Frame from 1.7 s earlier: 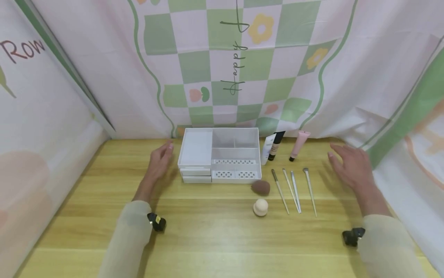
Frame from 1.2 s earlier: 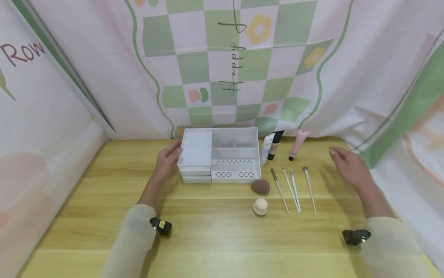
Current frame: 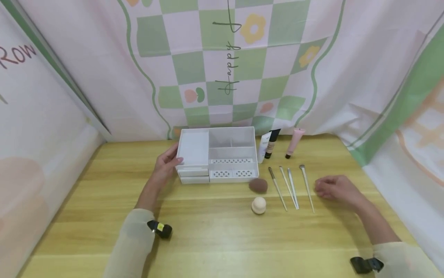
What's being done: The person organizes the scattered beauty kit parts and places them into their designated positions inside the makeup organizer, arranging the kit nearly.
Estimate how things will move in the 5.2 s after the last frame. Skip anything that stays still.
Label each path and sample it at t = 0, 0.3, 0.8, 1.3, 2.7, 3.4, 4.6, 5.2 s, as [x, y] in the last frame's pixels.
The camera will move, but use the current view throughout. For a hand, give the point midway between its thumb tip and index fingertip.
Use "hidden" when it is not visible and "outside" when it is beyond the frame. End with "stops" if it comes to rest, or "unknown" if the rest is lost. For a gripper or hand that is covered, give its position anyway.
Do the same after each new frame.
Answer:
white makeup brush with gray bristles: [307, 188] [307, 188] [308, 187] [306, 186] [308, 184] [308, 179] [302, 177] [295, 176]
right hand: [327, 184] [323, 192] [318, 200] [319, 200] [321, 199] [319, 192] [312, 189] [307, 188]

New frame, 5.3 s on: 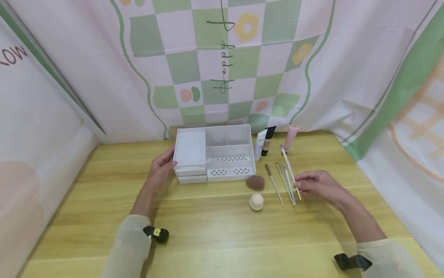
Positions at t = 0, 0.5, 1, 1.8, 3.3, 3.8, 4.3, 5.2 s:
white makeup brush with gray bristles: [291, 172] [285, 171] [279, 168] [266, 158] [234, 148] [219, 148] [214, 150] [226, 142]
right hand: [303, 183] [297, 183] [290, 178] [277, 167] [248, 158] [231, 156] [226, 157] [242, 151]

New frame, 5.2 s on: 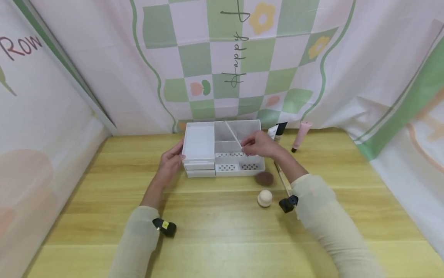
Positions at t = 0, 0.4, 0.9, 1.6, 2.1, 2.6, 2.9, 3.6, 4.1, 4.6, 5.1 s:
white makeup brush with gray bristles: [236, 138] [239, 136] [238, 137] [233, 140] [233, 142] [234, 143] [236, 143] [237, 146] [237, 148] [235, 154] [235, 154]

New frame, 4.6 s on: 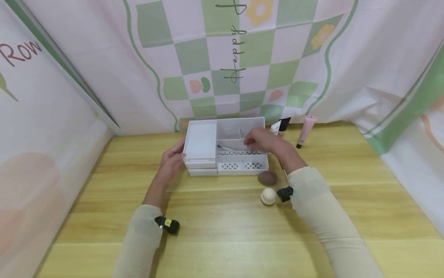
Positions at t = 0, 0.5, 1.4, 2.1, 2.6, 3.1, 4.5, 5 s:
right hand: [256, 147] [254, 155] [296, 159] [320, 171] [321, 186] [317, 191] stops

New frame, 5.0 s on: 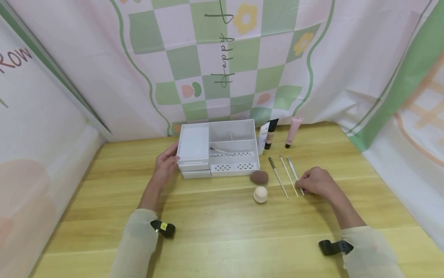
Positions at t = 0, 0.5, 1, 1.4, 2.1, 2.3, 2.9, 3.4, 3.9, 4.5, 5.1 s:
slim white cosmetic pencil: [296, 176] [298, 174] [298, 170] [298, 168] [296, 165] [295, 164] [292, 162] [287, 160] [281, 157] [270, 151] [260, 148]
right hand: [308, 188] [308, 187] [309, 184] [309, 181] [307, 176] [306, 175] [303, 173] [298, 173] [294, 169] [283, 163] [271, 160]

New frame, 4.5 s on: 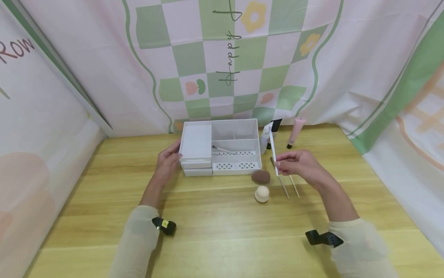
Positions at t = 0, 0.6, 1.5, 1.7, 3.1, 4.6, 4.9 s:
slim white cosmetic pencil: [273, 151] [263, 148] [248, 145] [247, 145] [214, 142] [198, 138] [199, 139]
right hand: [286, 163] [274, 160] [259, 155] [256, 154] [225, 147] [207, 145] [208, 147]

